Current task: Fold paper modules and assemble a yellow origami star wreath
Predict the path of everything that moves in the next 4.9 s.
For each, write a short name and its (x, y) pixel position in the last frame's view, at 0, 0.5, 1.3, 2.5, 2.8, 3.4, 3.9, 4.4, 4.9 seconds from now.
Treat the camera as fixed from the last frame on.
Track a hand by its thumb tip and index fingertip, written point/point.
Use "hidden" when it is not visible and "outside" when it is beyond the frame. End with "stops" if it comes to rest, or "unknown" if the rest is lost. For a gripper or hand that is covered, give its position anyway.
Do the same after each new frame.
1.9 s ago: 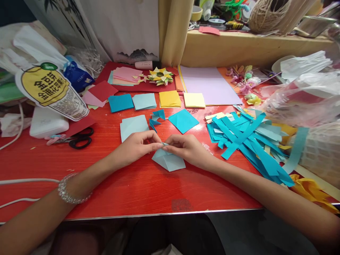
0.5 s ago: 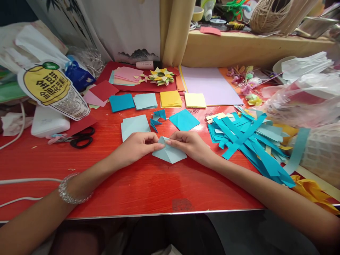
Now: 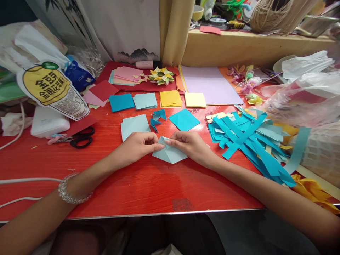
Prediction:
light blue folded paper module: (169, 152) (168, 156) (169, 133) (168, 140) (166, 144) (167, 146) (165, 146) (167, 151) (165, 137)
left hand: (166, 145)/(154, 151) (165, 140)/(163, 147) (165, 136)/(163, 131) (161, 131)/(165, 130) (162, 135)/(164, 134) (164, 136)/(164, 138) (162, 133)/(160, 141) (167, 140)/(163, 145) (161, 132)/(160, 134)
right hand: (167, 141)/(171, 148) (165, 145)/(172, 151) (169, 137)/(167, 140) (176, 131)/(170, 130) (172, 133)/(168, 132) (171, 136)/(168, 138) (172, 133)/(169, 140) (171, 136)/(170, 145) (170, 137)/(165, 136)

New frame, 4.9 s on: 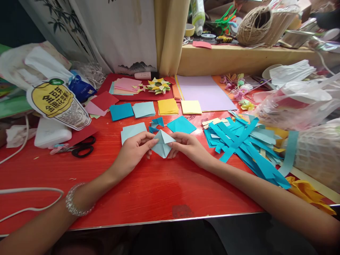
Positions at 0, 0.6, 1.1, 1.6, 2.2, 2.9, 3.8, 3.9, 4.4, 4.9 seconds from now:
light blue folded paper module: (163, 144) (166, 144) (164, 146) (160, 146) (166, 147) (158, 156) (164, 147) (164, 147) (159, 154) (166, 147)
left hand: (159, 139)/(159, 141) (162, 144)/(164, 140) (161, 144)/(161, 142) (157, 140)/(156, 133) (162, 147)/(166, 146) (164, 145)/(158, 153) (165, 148)/(157, 154) (165, 147)/(156, 154) (163, 145)/(159, 150) (164, 146)/(162, 147)
right hand: (168, 144)/(164, 143) (170, 140)/(165, 141) (171, 144)/(165, 142) (167, 149)/(166, 150) (167, 146)/(169, 146) (166, 149)/(165, 158) (168, 143)/(168, 154) (168, 142)/(169, 154) (166, 149)/(168, 158) (170, 142)/(171, 150)

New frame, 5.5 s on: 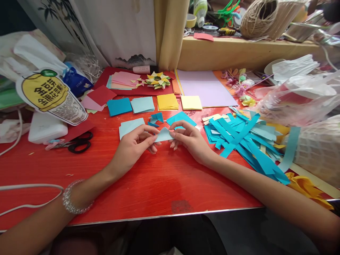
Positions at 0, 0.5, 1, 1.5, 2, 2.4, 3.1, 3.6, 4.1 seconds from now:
light blue folded paper module: (164, 135) (165, 137) (164, 136) (162, 138) (163, 138) (164, 140) (163, 142) (161, 137) (160, 138)
left hand: (158, 137)/(159, 134) (158, 138)/(161, 136) (157, 139)/(160, 139) (159, 139)/(159, 140) (161, 140)/(160, 140) (161, 142)/(161, 141) (163, 143)/(161, 147) (163, 142)/(159, 143) (162, 139)/(158, 142)
right hand: (172, 133)/(171, 130) (172, 133)/(172, 131) (173, 134)/(170, 135) (170, 136)/(167, 136) (168, 139)/(168, 138) (167, 138)/(164, 142) (166, 142)/(164, 145) (166, 140)/(168, 140) (162, 146)/(162, 153)

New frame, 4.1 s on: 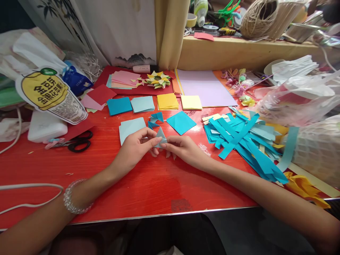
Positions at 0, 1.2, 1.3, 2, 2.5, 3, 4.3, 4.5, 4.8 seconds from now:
light blue folded paper module: (160, 137) (158, 137) (159, 138) (159, 145) (159, 141) (162, 141) (163, 143) (164, 145) (162, 139)
left hand: (162, 138)/(158, 141) (159, 138)/(161, 133) (159, 137)/(161, 133) (161, 139)/(160, 141) (164, 142)/(159, 147) (163, 140)/(160, 147) (161, 143)/(162, 142) (160, 145)/(165, 144) (161, 143)/(166, 138)
right hand: (162, 146)/(162, 152) (169, 133)/(166, 141) (168, 135)/(165, 141) (162, 151)/(165, 159) (162, 148)/(166, 157) (164, 144)/(165, 155) (166, 146)/(164, 150) (167, 146)/(165, 152) (168, 142)/(166, 148)

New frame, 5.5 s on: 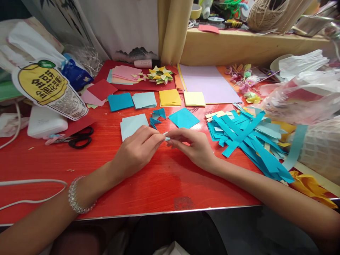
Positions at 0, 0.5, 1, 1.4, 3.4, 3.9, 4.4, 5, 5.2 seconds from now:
light blue folded paper module: (167, 139) (165, 140) (160, 136) (167, 139) (165, 136) (165, 134) (159, 133) (157, 131) (157, 131)
left hand: (159, 143)/(166, 141) (164, 143)/(166, 140) (158, 135)/(160, 138) (165, 137)/(162, 145) unknown
right hand: (171, 142)/(166, 138) (171, 142)/(171, 145) (165, 145)/(165, 144) (170, 137)/(175, 147) (170, 132)/(173, 141) (168, 134)/(172, 141) (164, 124)/(171, 137) (164, 133)/(162, 140) (166, 131)/(162, 138)

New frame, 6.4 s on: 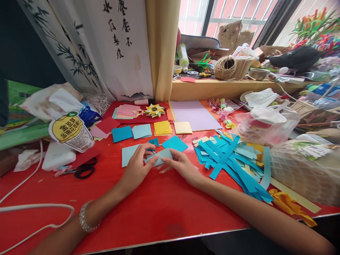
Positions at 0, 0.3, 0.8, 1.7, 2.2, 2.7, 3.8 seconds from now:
light blue paper square: (159, 157) (159, 155) (159, 155) (161, 154) (161, 155) (160, 156) (159, 170)
left hand: (157, 156)/(156, 151) (158, 156)/(155, 150) (158, 157)/(155, 151) (158, 157)/(156, 150) (158, 157)/(156, 150) (158, 157)/(157, 150) (158, 158)/(156, 163)
right hand: (163, 158)/(160, 158) (165, 154)/(162, 149) (164, 155)/(162, 154) (166, 153)/(164, 154) (165, 153)/(163, 155) (165, 154)/(163, 157) (163, 158)/(163, 160)

